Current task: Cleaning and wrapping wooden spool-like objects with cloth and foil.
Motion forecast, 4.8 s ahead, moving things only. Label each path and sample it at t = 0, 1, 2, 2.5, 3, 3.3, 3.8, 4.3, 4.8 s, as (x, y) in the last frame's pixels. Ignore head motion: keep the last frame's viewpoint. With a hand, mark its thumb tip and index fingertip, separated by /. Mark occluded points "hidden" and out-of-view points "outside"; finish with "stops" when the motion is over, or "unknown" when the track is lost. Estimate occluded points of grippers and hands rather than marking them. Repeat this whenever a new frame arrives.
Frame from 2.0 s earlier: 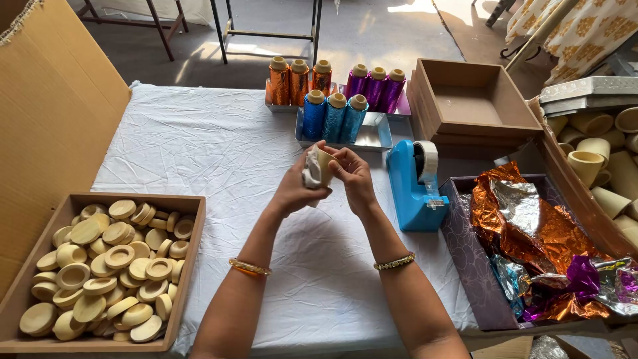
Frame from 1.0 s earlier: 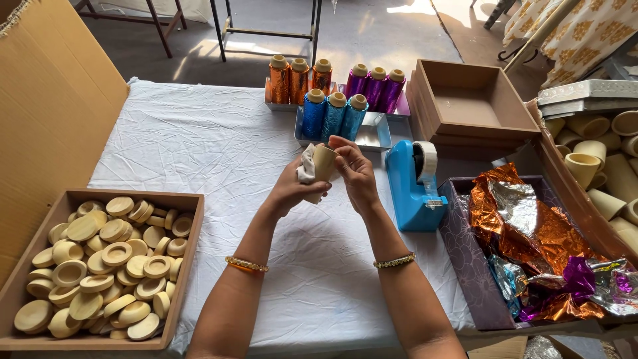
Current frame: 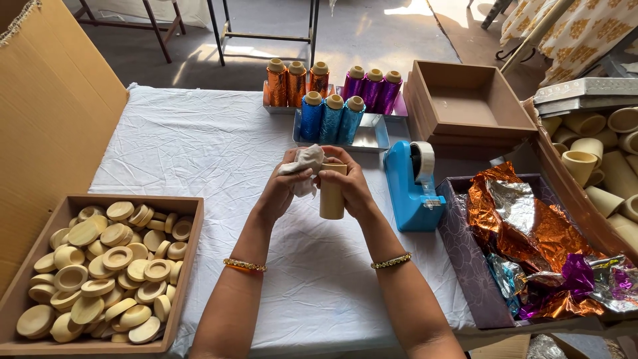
pale wooden tube: (332, 191) (357, 176) (369, 193) stops
white wiping cloth: (303, 167) (311, 179) (294, 185) (300, 190) (286, 187) (282, 186) (282, 180) (279, 173) (287, 183)
left hand: (309, 169)/(313, 148) (307, 171)/(313, 145) (273, 149)/(277, 123) (299, 175)/(284, 152) (267, 160)/(267, 143) (261, 154)/(260, 143) (259, 154)/(257, 138) (259, 148)/(256, 133) (254, 160)/(256, 140)
right hand: (321, 173)/(321, 149) (347, 157)/(365, 131) (311, 177)/(307, 171) (319, 182)/(323, 162) (307, 185)/(316, 180) (305, 176)/(305, 178) (311, 173)/(311, 176) (317, 166)/(304, 156) (317, 181)/(317, 181)

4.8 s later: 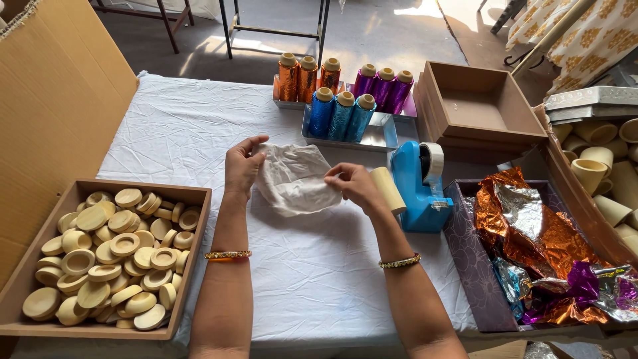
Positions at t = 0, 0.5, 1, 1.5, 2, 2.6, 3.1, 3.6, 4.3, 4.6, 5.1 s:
white wiping cloth: (296, 179) (294, 176) (294, 178) (315, 167) (325, 166) (320, 173) (331, 176) (325, 173) (329, 179) (323, 175) (320, 162)
left hand: (264, 155)/(267, 135) (266, 155)/(266, 137) (264, 154)/(265, 137) (273, 150)/(273, 133) (285, 169)/(289, 156) (281, 149)/(278, 151) (322, 149)/(333, 150) (311, 163)/(305, 137) (313, 166)/(314, 165) (307, 149)/(296, 154) (299, 163)/(312, 150)
right hand: (326, 179)/(325, 178) (316, 226)/(318, 220) (317, 187)/(327, 185) (366, 147)/(366, 136) (366, 148)/(372, 134) (364, 148)/(374, 150) (334, 162)/(345, 137) (336, 162)/(347, 139) (345, 156)/(346, 151) (333, 168)/(346, 137) (332, 169)/(336, 152)

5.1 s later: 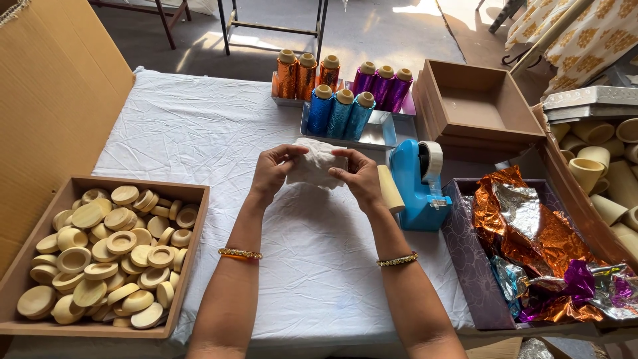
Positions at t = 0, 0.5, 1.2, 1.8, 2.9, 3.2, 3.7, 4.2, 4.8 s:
pale wooden tube: (389, 189) (389, 189) (389, 189) (389, 189) (389, 189) (389, 189) (389, 189) (358, 183) (323, 164)
white wiping cloth: (315, 164) (318, 172) (311, 164) (324, 174) (309, 172) (306, 167) (315, 176) (304, 149) (315, 168)
left hand: (294, 164)/(307, 151) (305, 152)/(306, 151) (292, 142)/(306, 145) (324, 180)/(329, 163) (297, 155)/(313, 153) (295, 159)/(295, 136) (309, 171)/(315, 159) (294, 146)/(285, 148) (332, 191)/(331, 141)
right hand: (327, 171)/(332, 153) (337, 159)/(334, 158) (321, 173)/(319, 163) (341, 156)/(333, 157) (314, 182)/(312, 167) (304, 188)/(310, 180) (332, 171)/(330, 163) (344, 172)/(359, 158) (349, 155)/(341, 159)

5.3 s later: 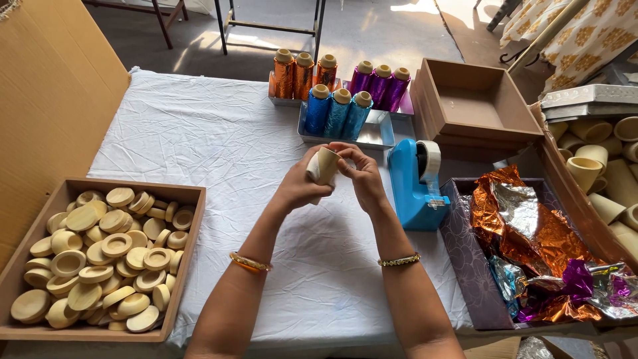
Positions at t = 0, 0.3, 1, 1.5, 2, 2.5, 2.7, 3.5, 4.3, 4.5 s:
pale wooden tube: (323, 172) (323, 175) (343, 160) (337, 164) (335, 172) (312, 167) (313, 167) (299, 170) (313, 164) (329, 158)
white wiping cloth: (313, 168) (313, 167) (311, 169) (324, 159) (327, 171) (275, 152) (275, 151) (262, 152) (269, 140) (318, 159)
left hand: (335, 196)/(336, 150) (329, 188)/(319, 139) (316, 160)/(319, 160) (317, 152)/(319, 147) (340, 172)/(331, 163) (289, 142)/(294, 148) (289, 140)/(294, 146) (281, 139)/(286, 147) (260, 131)/(271, 134) (324, 157)/(316, 131)
right hand: (337, 160)/(334, 160) (336, 164)/(334, 160) (329, 170)/(347, 142) (327, 171)/(337, 146) (318, 170)/(329, 148) (301, 180)/(311, 154) (313, 167)/(309, 155) (293, 182)/(305, 147) (309, 173)/(313, 146) (313, 173)/(337, 134)

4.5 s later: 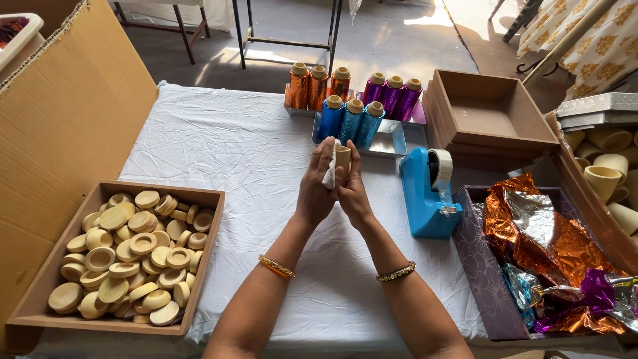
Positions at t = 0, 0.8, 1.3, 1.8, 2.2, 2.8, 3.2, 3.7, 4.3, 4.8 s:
pale wooden tube: (342, 166) (336, 166) (336, 178) (331, 172) (336, 172) stops
white wiping cloth: (331, 166) (321, 174) (293, 165) (310, 179) (303, 196) (310, 200) stops
left hand: (337, 164)/(329, 140) (346, 189)/(340, 169) (298, 170)/(290, 162) (315, 193)/(309, 162) (330, 211)/(319, 161) (287, 156)/(287, 144) (174, 209)/(177, 195) (166, 197)/(171, 191) (174, 207)/(173, 201) (186, 210)/(184, 205)
right hand: (327, 180)/(350, 143) (328, 177)/(341, 167) (322, 182)/(339, 159) (321, 189)/(339, 146) (324, 181)/(354, 142) (323, 185)/(354, 146) (323, 183)/(354, 146) (326, 180)/(354, 145) (328, 180)/(351, 146) (329, 178)/(348, 149)

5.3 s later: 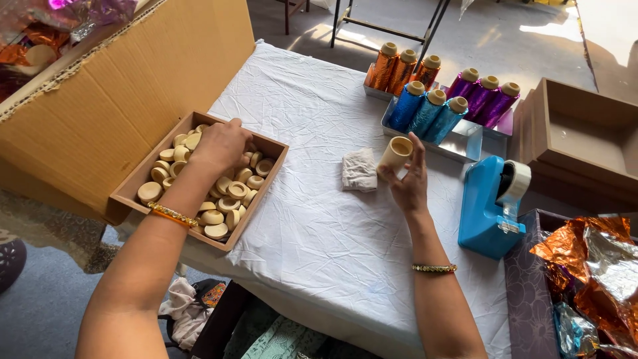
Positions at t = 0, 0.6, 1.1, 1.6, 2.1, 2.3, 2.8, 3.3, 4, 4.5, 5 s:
pale wooden tube: (395, 158) (426, 156) stops
white wiping cloth: (359, 171) (359, 171) (359, 171) (363, 175) (376, 154) (353, 152) (372, 152) (369, 150) (376, 147) (384, 145) (378, 144)
round wooden cap: hidden (242, 144) (318, 153) (391, 161) hidden hidden hidden hidden hidden hidden hidden
left hand: (247, 157)/(242, 142) (245, 147)/(233, 142) (391, 149)/(384, 154) (367, 172)/(366, 158) (371, 143)/(380, 135) (353, 139)/(373, 141) (357, 145)/(380, 148) (367, 153)/(378, 148) (359, 144)/(378, 147) (366, 145)/(382, 149) (364, 144)/(379, 143)
right hand: (378, 166)/(410, 134) (404, 164)/(439, 145) (379, 155)/(378, 139) (389, 160)/(389, 148) (370, 163)/(375, 147) (353, 172)/(355, 156) (363, 171)/(360, 163) (374, 162)/(378, 150) (365, 165)/(361, 153) (371, 161)/(380, 150) (363, 168)/(377, 150)

